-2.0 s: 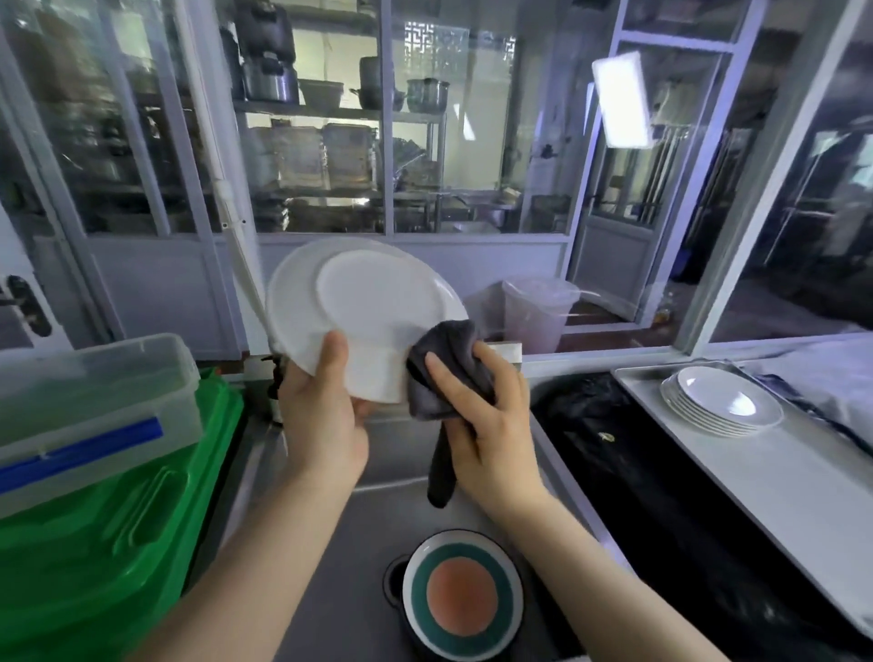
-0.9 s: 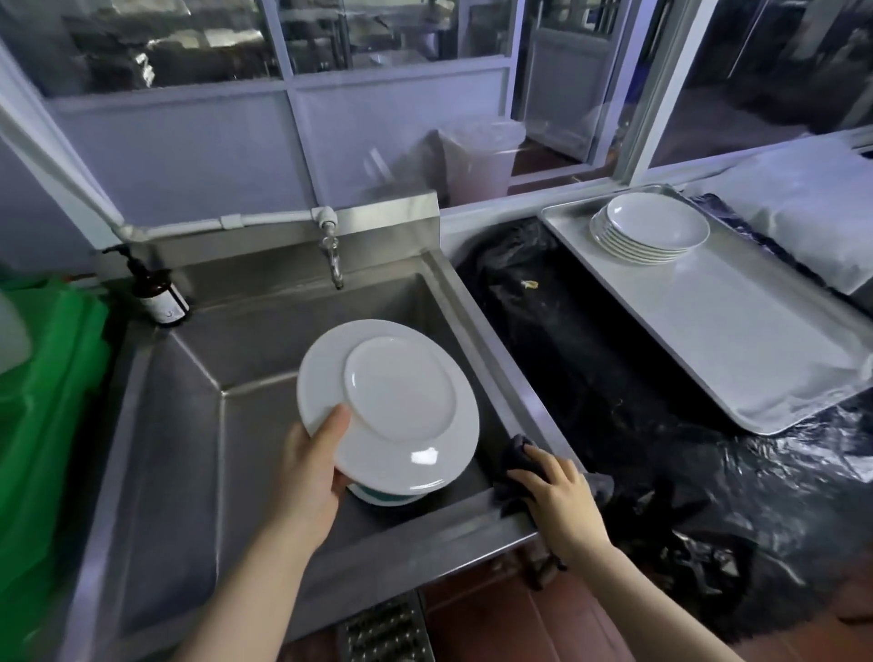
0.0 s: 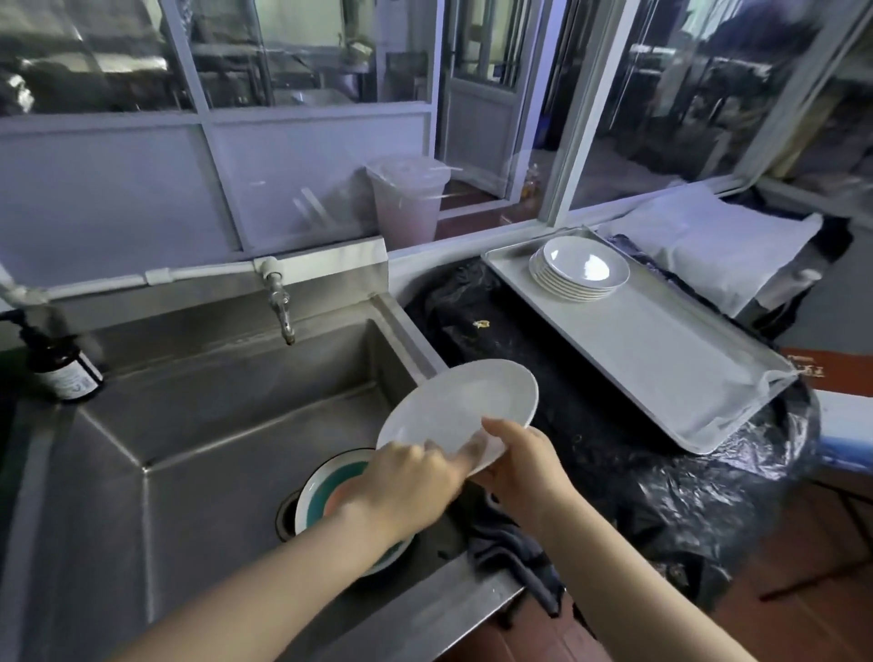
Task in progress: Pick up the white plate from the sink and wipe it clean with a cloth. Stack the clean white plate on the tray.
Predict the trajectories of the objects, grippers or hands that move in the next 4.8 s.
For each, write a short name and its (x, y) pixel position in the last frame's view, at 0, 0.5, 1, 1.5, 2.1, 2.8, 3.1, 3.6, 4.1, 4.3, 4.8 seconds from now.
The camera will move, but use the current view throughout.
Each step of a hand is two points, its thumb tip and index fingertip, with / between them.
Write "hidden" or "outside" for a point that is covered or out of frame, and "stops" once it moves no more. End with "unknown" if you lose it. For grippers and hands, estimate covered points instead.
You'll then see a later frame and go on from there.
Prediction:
small white plate: (458, 415) (574, 332) (617, 293) (617, 264) (598, 254) (593, 260) (592, 261) (592, 261) (592, 261) (592, 261) hidden
left hand: (436, 482)/(479, 441) (484, 375)/(514, 323) (556, 316)/(558, 272) (556, 278)/(550, 241) (535, 266)/(541, 252) (529, 274)/(536, 261) (535, 281)/(543, 270) (494, 312)/(503, 298) (336, 446)/(346, 419) (280, 518)/(292, 486) outside/(227, 649)
right hand: (476, 421)/(465, 422) (613, 351)/(589, 335) (653, 306)/(637, 315) (640, 276)/(642, 275) (617, 265)/(618, 263) (617, 273)/(625, 283) (625, 279)/(624, 297) (577, 300)/(567, 311) (467, 388)/(460, 399) (432, 448)/(430, 451) (407, 506)/(419, 511)

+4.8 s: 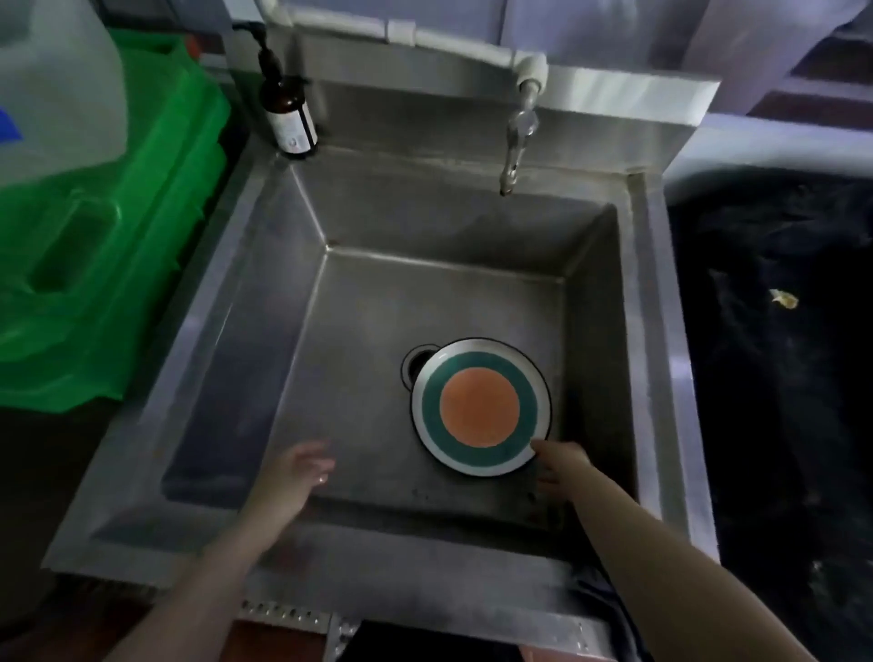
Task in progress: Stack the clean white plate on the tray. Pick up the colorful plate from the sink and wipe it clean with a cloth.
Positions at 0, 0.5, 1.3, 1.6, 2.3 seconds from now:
teal and orange plate: (480, 407) (485, 409) (485, 410) (487, 408) (429, 348)
left hand: (311, 474)/(319, 459) (323, 481)/(326, 449) (310, 476)/(314, 447) (310, 475)/(313, 447) (313, 382)/(317, 381)
right hand: (527, 442)/(536, 453) (512, 439)/(522, 449) (519, 456)/(527, 456) (525, 456)/(530, 450) (502, 377)/(498, 357)

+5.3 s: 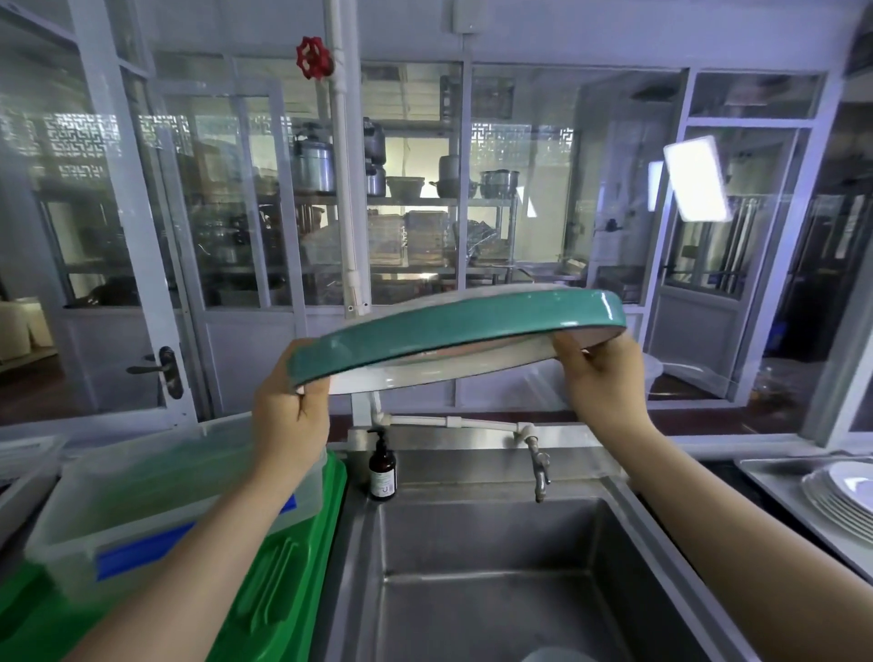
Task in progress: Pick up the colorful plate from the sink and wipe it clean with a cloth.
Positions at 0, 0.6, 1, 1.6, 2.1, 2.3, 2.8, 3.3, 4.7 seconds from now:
dark gray cloth: outside outside outside outside (727, 483) (674, 422) (585, 543) (581, 450) (502, 490)
teal and orange plate: (457, 338) (508, 473) (570, 529) (618, 581) (604, 533) (620, 502) (565, 449) (562, 443) (552, 497)
left hand: (325, 359)/(332, 373) (428, 475)/(443, 474) (499, 514)/(494, 509) (552, 568)/(547, 559) (528, 510)/(522, 511) (530, 493)/(536, 508) (477, 470)/(477, 462) (481, 466)/(471, 452) (454, 507)/(464, 503)
right hand: (556, 335)/(552, 313) (611, 482)/(599, 471) (727, 562)/(710, 547) outside (738, 521)/(721, 473) (689, 443)/(650, 419) (603, 566)/(548, 554) (591, 495)/(553, 440) (491, 493)/(454, 459)

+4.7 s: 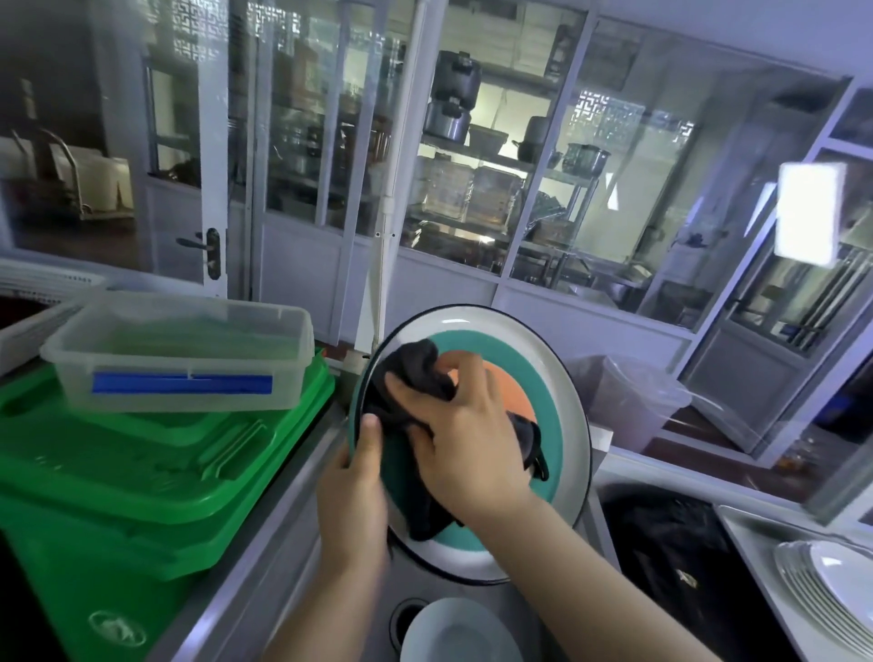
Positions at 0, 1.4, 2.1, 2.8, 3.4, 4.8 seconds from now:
dark gray cloth: (423, 416) (474, 551) (521, 398) (604, 488) (612, 518) (602, 353)
teal and orange plate: (472, 442) (408, 395) (462, 389) (496, 384) (496, 399) (480, 422)
left hand: (370, 414)/(393, 423) (325, 421)/(331, 482) (418, 436)/(416, 428) (424, 413)/(430, 342) (420, 366)/(424, 354) (457, 450)/(422, 442)
right hand: (413, 417)/(390, 375) (470, 495)/(434, 468) (560, 360)/(548, 342) (599, 397)/(568, 380) (653, 402)/(593, 392) (559, 331)/(527, 322)

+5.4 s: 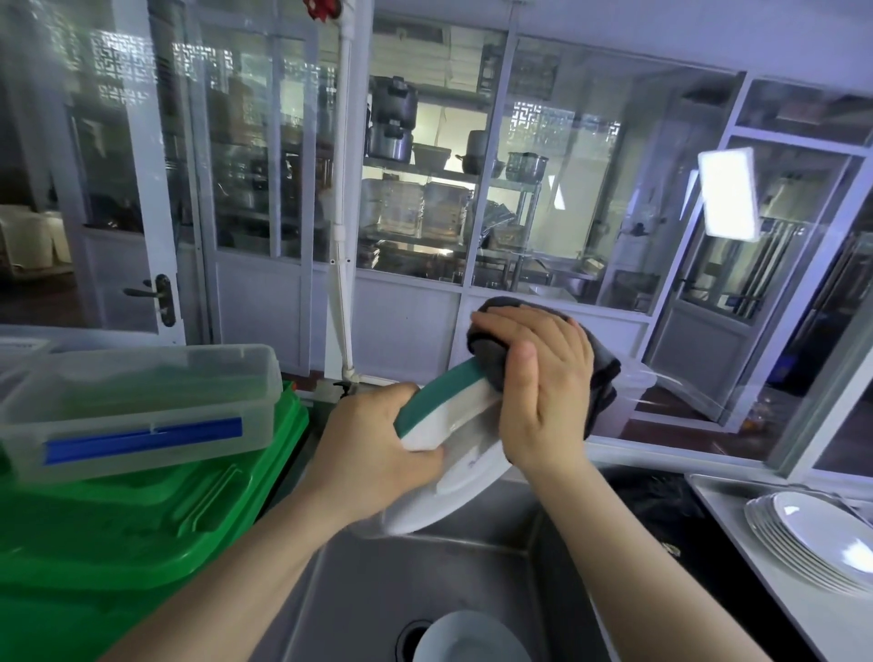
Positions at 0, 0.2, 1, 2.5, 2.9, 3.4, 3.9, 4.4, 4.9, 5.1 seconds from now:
dark gray cloth: (539, 355) (538, 395) (503, 431) (564, 418) (593, 433) (571, 437) (594, 432) (621, 427) (578, 441) (580, 450)
teal and orange plate: (450, 437) (454, 423) (405, 364) (433, 389) (458, 354) (462, 328) (488, 331) (475, 367) (482, 343) (492, 346)
left hand: (438, 447)/(420, 431) (432, 441)/(414, 418) (337, 377)/(326, 341) (450, 359)/(411, 309) (385, 287)/(354, 269) (347, 298)/(350, 322) (401, 354)/(390, 347) (375, 329)/(378, 307) (392, 327)/(379, 319) (401, 335)/(386, 324)
right hand: (526, 327)/(479, 315) (576, 321)/(539, 308) (526, 331)/(506, 348) (512, 376)/(527, 353) (597, 344)/(581, 339) (575, 347)/(562, 349) (590, 345)/(594, 340) (600, 348)/(584, 329) (593, 350)/(587, 353) (600, 365)/(594, 367)

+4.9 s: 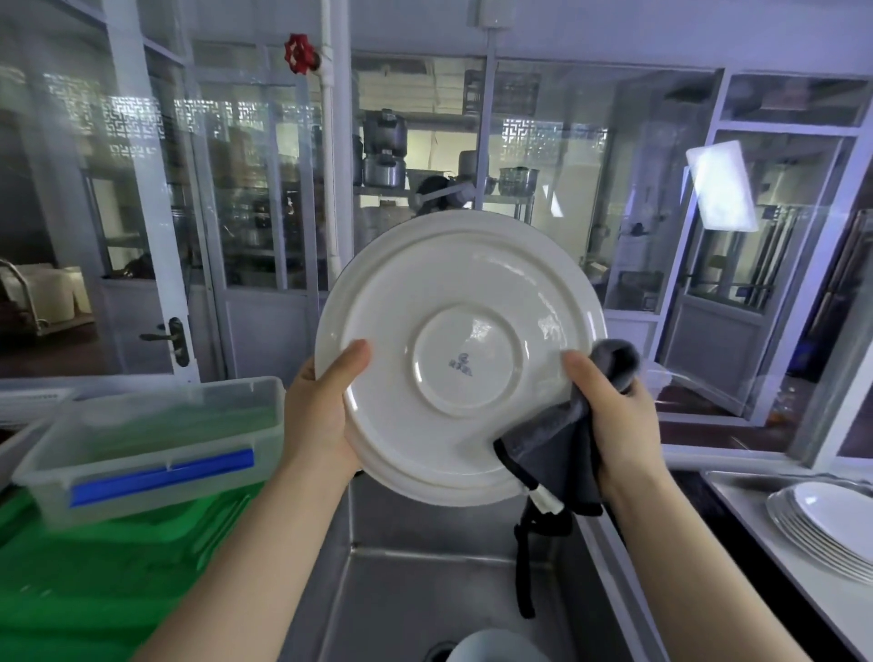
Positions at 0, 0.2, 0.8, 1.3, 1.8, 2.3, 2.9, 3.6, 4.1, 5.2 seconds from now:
dark gray cloth: (562, 444) (566, 452) (472, 549) (319, 549) (285, 524) (351, 529) (338, 542) (402, 596) (527, 645) (700, 639)
teal and orange plate: (461, 358) (472, 360) (370, 482) (230, 521) (243, 521) (272, 504) (340, 518) (382, 525) (442, 537) (569, 567)
left hand: (374, 351)/(363, 344) (383, 357)/(372, 348) (297, 492)/(304, 467) (205, 572)/(183, 541) (216, 559)/(210, 533) (252, 545)/(244, 517) (310, 541)/(311, 521) (359, 535)/(343, 517) (404, 552)/(400, 522) (492, 580)/(516, 610)
right hand: (564, 355)/(566, 359) (573, 369)/(575, 371) (459, 463)/(465, 483) (320, 508)/(329, 469) (260, 521)/(275, 502) (343, 492)/(363, 459) (328, 518)/(334, 480) (400, 614)/(406, 551) (533, 561)/(502, 558) (668, 632)/(676, 584)

